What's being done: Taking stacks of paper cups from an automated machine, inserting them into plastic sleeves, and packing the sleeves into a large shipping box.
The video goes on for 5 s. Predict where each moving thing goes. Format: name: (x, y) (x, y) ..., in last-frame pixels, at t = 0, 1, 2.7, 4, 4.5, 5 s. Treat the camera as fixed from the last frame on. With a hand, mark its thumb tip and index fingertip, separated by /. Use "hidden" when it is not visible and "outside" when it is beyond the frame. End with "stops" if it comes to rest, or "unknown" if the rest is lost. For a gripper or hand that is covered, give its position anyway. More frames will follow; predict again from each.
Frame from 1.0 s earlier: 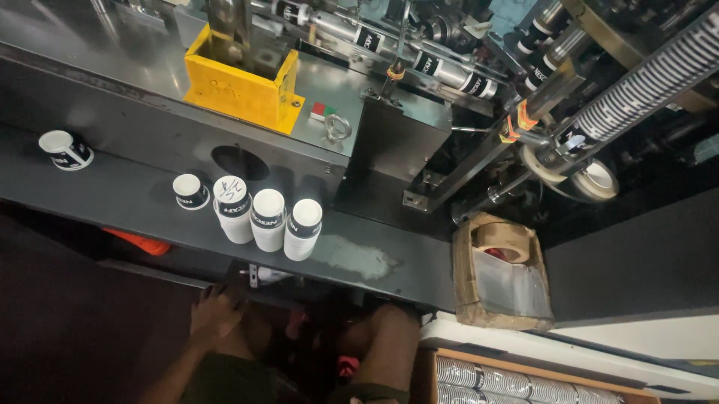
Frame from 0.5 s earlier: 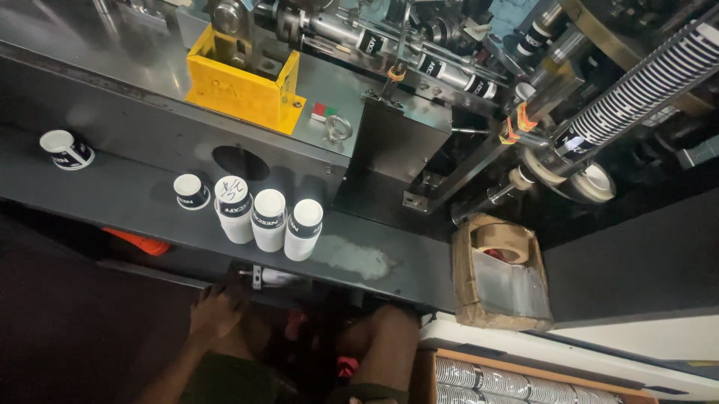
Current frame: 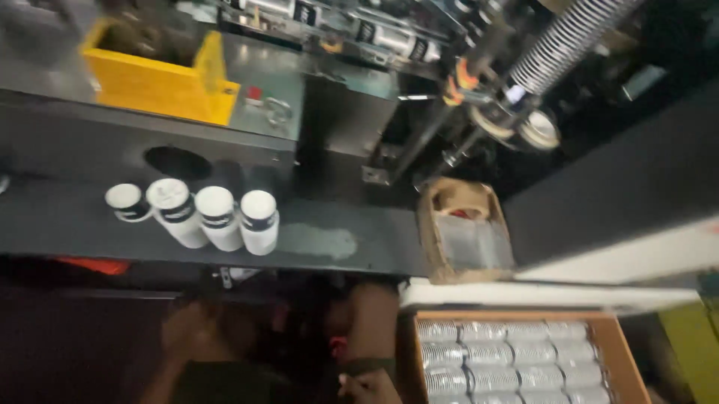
tall stack of paper cups: (567, 39) hidden hidden (276, 229) (286, 231) (286, 223)
short stack of paper cups: hidden hidden hidden (219, 306) (117, 305) (91, 194)
left hand: (219, 319)/(218, 306) (230, 301)/(218, 285) (225, 324)/(219, 299) (257, 318)/(234, 281) (189, 300)/(152, 269) (141, 212)/(104, 197)
right hand: (345, 389)/(348, 402) (346, 368)/(343, 384) outside (280, 256)/(288, 237) (290, 270)/(300, 245) (447, 227)/(451, 212)

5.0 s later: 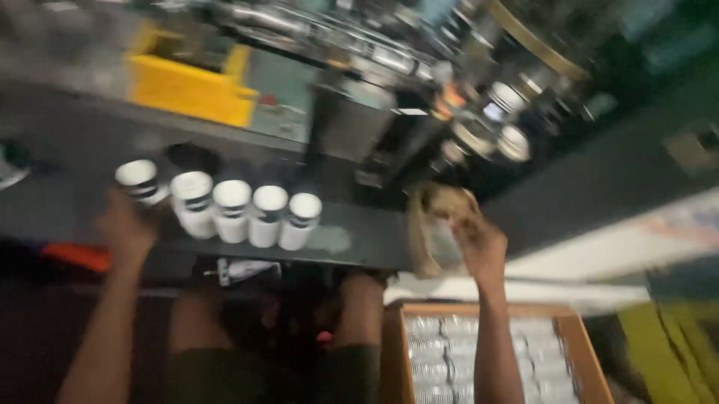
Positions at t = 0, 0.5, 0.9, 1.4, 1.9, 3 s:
short stack of paper cups: (140, 183) (163, 181) stops
clear plastic sleeve: (447, 241) (468, 238) (462, 257) (349, 315) (334, 296) (318, 340)
left hand: (174, 203)/(142, 188) (254, 318)/(250, 313) (410, 310)/(393, 248) (332, 303)/(329, 314) (332, 300)/(329, 293) (321, 317)/(313, 316)
right hand: (450, 228)/(454, 216) (483, 233)/(486, 227) (457, 274)/(458, 268) (352, 316)/(356, 299) (351, 308)/(352, 296) (329, 327)/(333, 320)

